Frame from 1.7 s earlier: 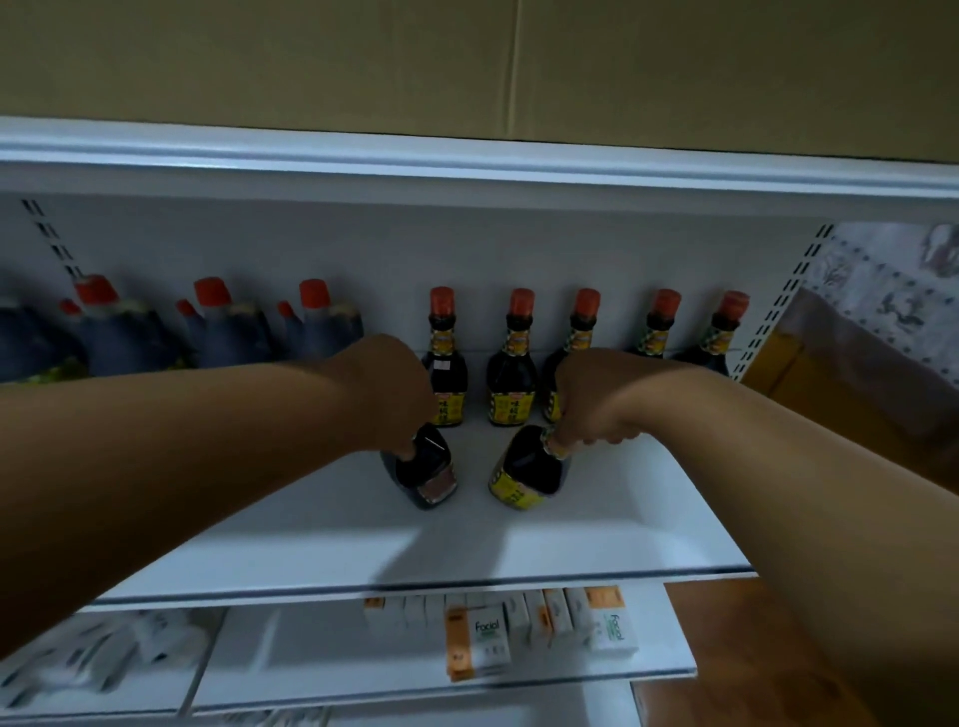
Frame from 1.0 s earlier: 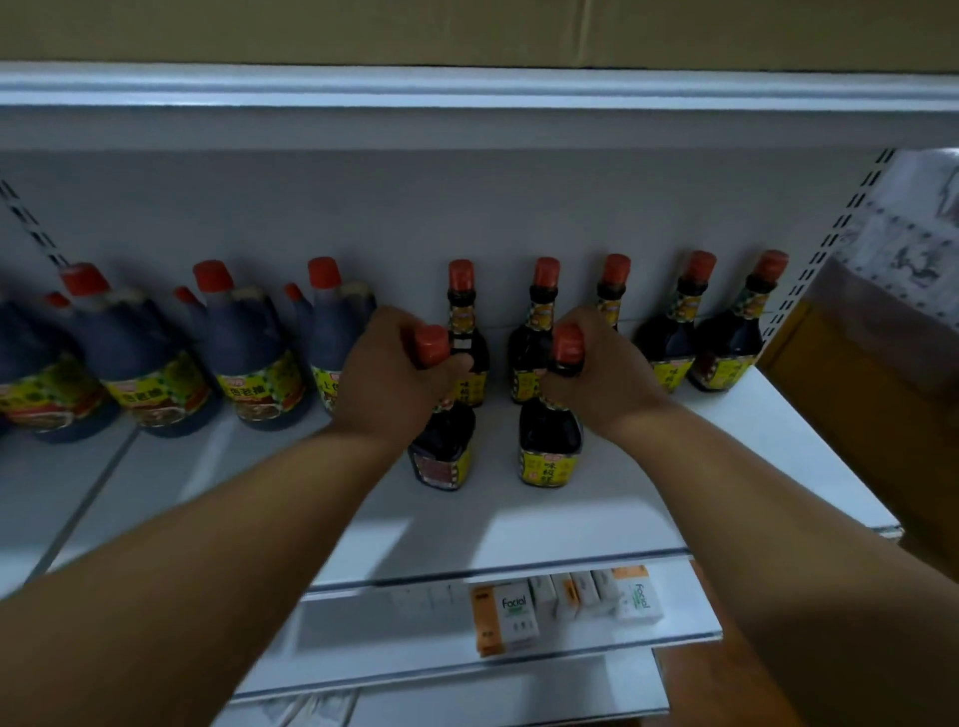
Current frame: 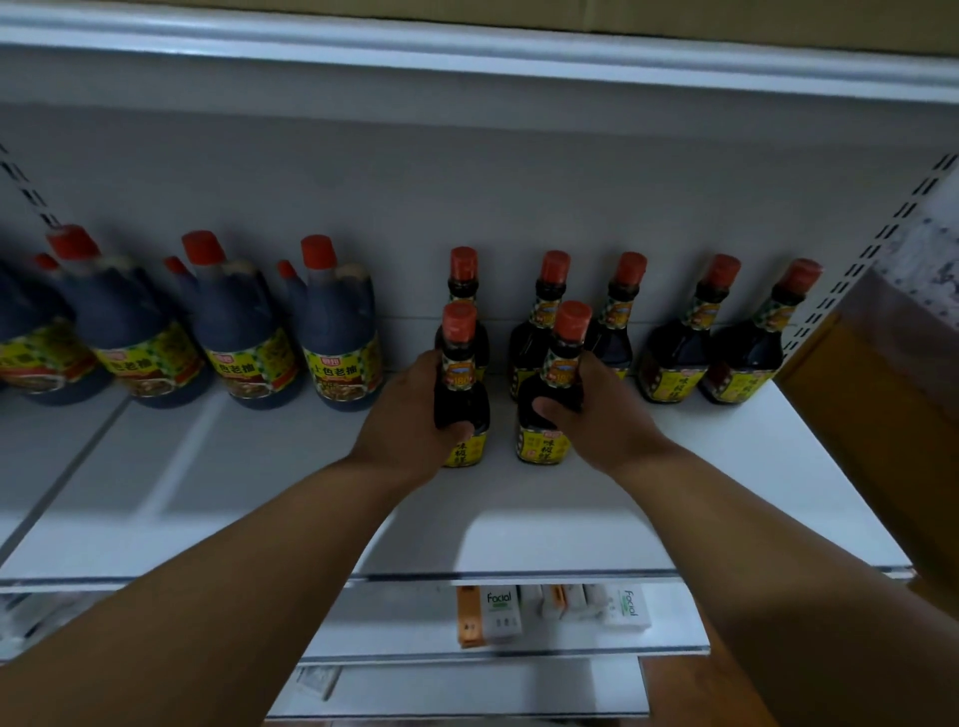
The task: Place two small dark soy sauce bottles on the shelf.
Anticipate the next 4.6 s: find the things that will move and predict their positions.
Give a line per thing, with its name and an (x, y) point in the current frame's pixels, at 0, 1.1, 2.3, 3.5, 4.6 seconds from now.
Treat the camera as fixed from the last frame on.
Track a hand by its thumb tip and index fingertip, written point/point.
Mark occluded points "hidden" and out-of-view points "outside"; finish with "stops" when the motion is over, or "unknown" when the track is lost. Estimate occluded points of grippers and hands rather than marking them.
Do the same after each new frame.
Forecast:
left hand: (470, 423)/(457, 359) (469, 429)/(446, 354) outside unknown
right hand: (532, 398)/(548, 361) (534, 401)/(562, 371) outside unknown

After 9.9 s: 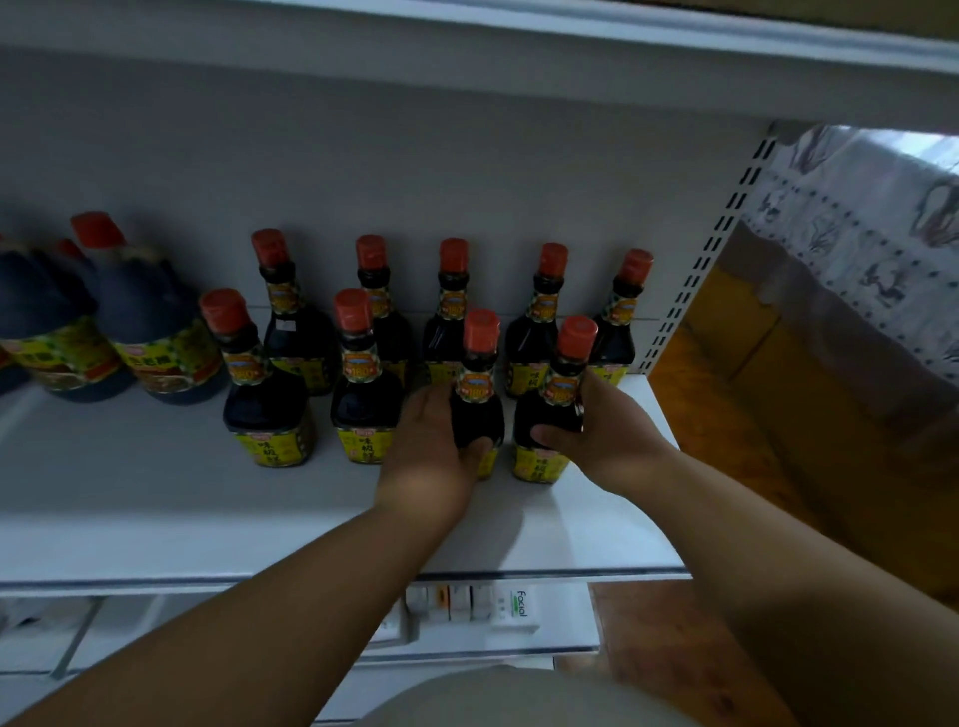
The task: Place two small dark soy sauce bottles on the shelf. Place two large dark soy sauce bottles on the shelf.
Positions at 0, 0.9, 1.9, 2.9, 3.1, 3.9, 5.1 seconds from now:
small dark soy sauce bottle: (477, 412) (468, 392) (458, 393) (454, 395) (454, 395) hidden hidden
small dark soy sauce bottle: (551, 415) (549, 392) (548, 387) (548, 387) (548, 387) hidden hidden
left hand: (484, 434)/(447, 380) (475, 409)/(436, 356) (450, 454)/(424, 382) (447, 482)/(420, 413) (449, 525)/(416, 466) unknown
right hand: (532, 428)/(543, 383) (536, 407)/(544, 373) (468, 450)/(469, 389) (480, 467)/(471, 437) (480, 499)/(479, 464) unknown

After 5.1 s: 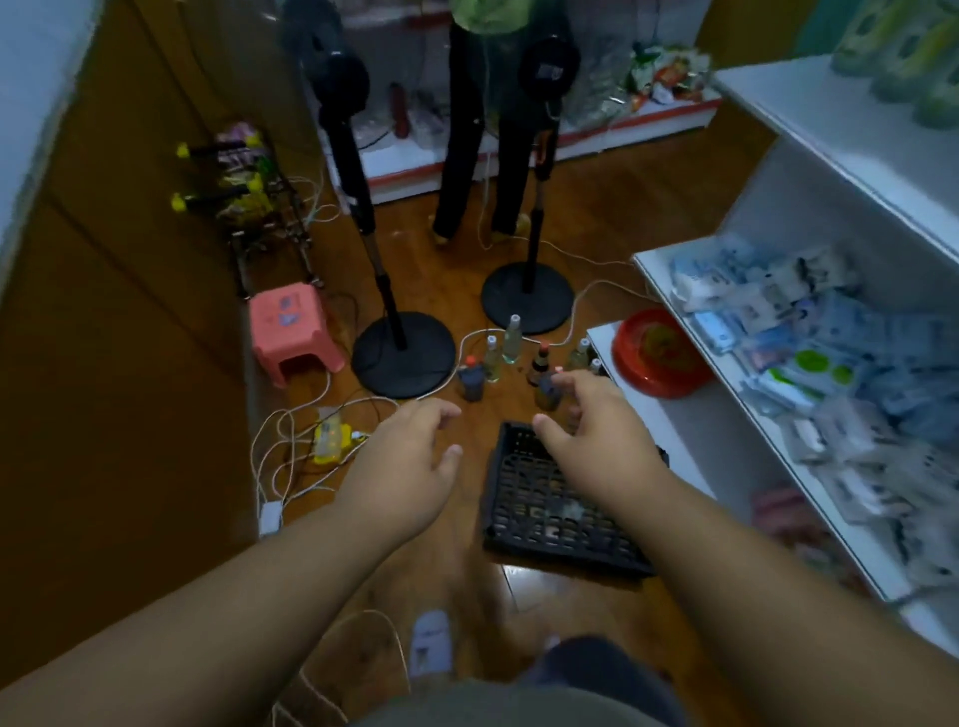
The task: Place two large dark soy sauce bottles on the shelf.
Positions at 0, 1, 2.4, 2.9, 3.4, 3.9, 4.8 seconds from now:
large soy sauce jug with red cap: (472, 379) (472, 379) hidden hidden (509, 343) (508, 252) (876, 418)
large soy sauce jug with red cap: (548, 391) (548, 391) (548, 391) (554, 385) (531, 374) (551, 297) outside
left hand: (460, 444)/(461, 403) (443, 261)/(453, 253) unknown
right hand: (534, 411)/(550, 370) (488, 265)/(510, 263) (515, 377)/(516, 382) (548, 380)/(552, 382) (544, 352)/(534, 361) (571, 261)/(543, 276) unknown

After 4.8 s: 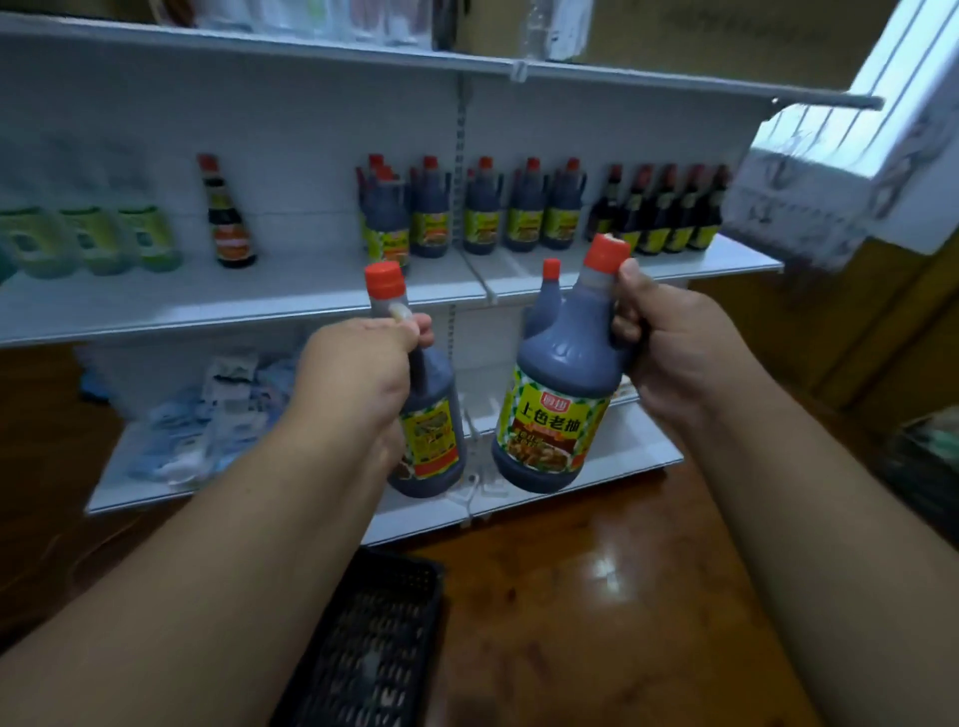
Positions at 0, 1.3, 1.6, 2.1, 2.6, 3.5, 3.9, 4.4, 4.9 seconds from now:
large soy sauce jug with red cap: (420, 405) (555, 221) (541, 216) (528, 204) (531, 212) (503, 223) stops
large soy sauce jug with red cap: (562, 382) (609, 208) (585, 215) (571, 209) (566, 211) (554, 217) (549, 217) stops
left hand: (406, 317)/(428, 313) (545, 184)/(553, 185) (534, 186)/(544, 192) (535, 195)/(544, 203) (529, 207)/(530, 203) (527, 235)/(487, 221) (522, 240)/(488, 225) (519, 243)/(485, 230) (516, 252)/(483, 240)
right hand: (621, 264)/(633, 306) (608, 169)/(622, 186) (579, 180)/(593, 185) (568, 184)/(586, 183) (559, 207)/(569, 209) (545, 245)/(558, 218) (542, 244)/(552, 224) (538, 243)/(549, 222) (537, 246)/(553, 230)

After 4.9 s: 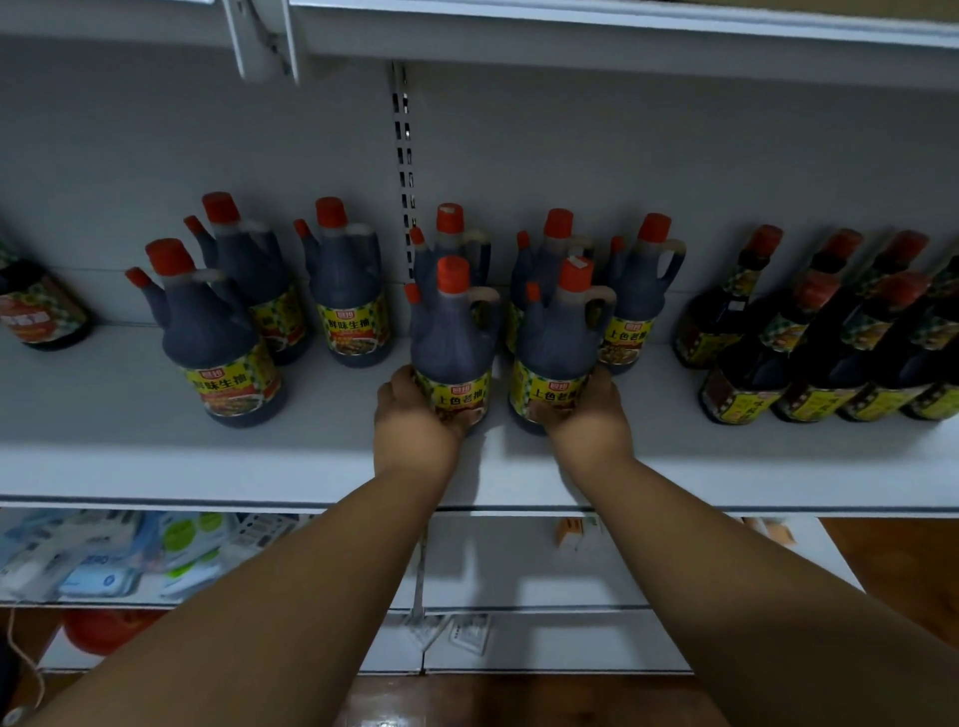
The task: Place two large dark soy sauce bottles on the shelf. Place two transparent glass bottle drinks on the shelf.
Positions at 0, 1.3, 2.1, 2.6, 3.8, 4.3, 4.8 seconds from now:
right hand: (530, 402)/(582, 363) outside outside outside unknown

